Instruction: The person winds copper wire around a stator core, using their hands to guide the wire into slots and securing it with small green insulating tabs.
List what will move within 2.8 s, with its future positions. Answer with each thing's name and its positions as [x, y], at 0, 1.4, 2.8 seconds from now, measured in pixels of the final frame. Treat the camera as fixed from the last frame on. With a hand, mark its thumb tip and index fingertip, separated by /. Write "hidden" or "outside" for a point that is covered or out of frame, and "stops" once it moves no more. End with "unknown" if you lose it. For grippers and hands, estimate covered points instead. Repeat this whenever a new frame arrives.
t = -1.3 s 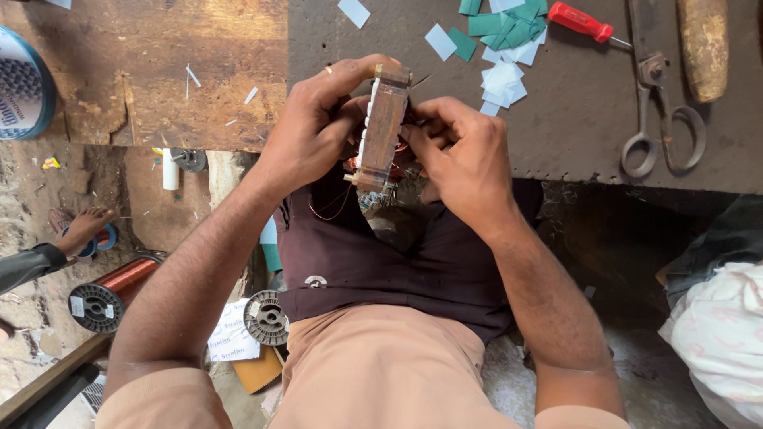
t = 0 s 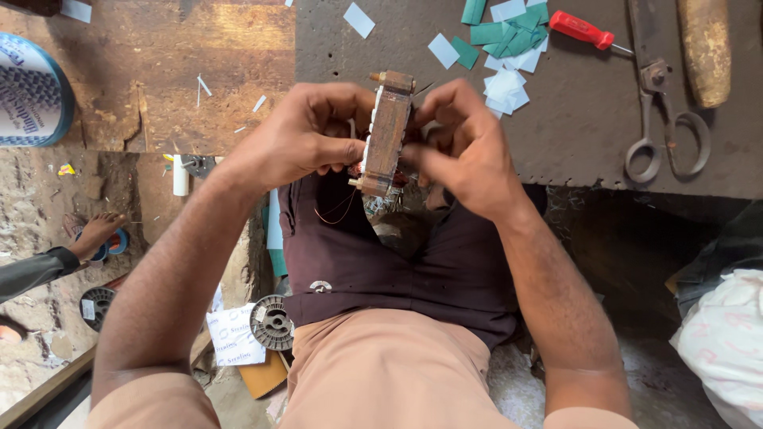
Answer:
left hand: [371, 145]/[388, 119] [359, 129]/[376, 112] [375, 114]/[396, 72]
right hand: [409, 148]/[428, 124] [401, 145]/[409, 120] [418, 134]/[420, 132]

